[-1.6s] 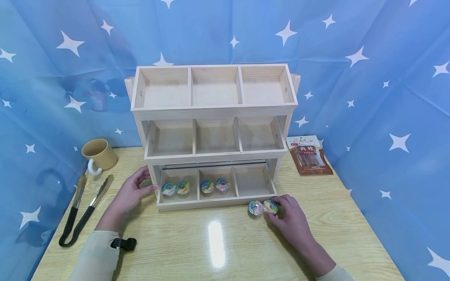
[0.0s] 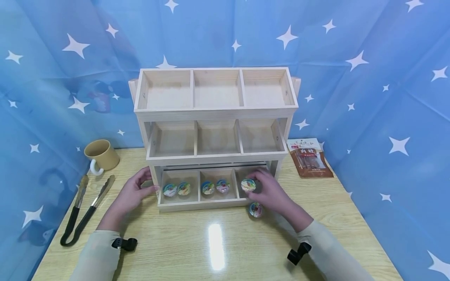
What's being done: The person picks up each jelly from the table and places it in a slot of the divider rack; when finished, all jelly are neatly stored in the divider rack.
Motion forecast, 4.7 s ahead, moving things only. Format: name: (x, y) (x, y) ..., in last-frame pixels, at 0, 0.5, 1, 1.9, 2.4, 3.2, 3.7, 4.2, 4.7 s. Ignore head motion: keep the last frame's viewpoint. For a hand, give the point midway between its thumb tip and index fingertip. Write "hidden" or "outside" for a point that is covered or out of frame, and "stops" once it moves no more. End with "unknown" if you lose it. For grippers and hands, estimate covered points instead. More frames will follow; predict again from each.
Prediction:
pink jelly cup: (256, 210) (256, 210) (256, 210) (256, 210) (256, 210) (256, 210) (256, 210) (256, 211) (263, 196)
right hand: (252, 187) (246, 184) (247, 186) (247, 186) (257, 190) (266, 210) (262, 213) (262, 214) (268, 199)

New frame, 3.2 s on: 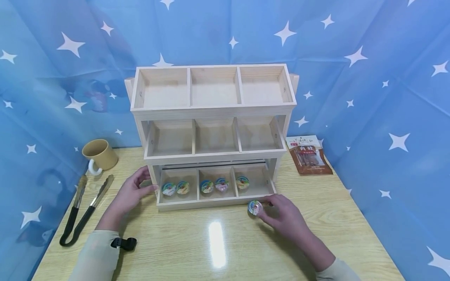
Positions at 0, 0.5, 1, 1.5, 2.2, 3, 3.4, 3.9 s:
pink jelly cup: (255, 208) (255, 208) (256, 209) (262, 194) (258, 185) stops
right hand: (265, 208) (261, 211) (261, 212) (267, 197) (264, 186) stops

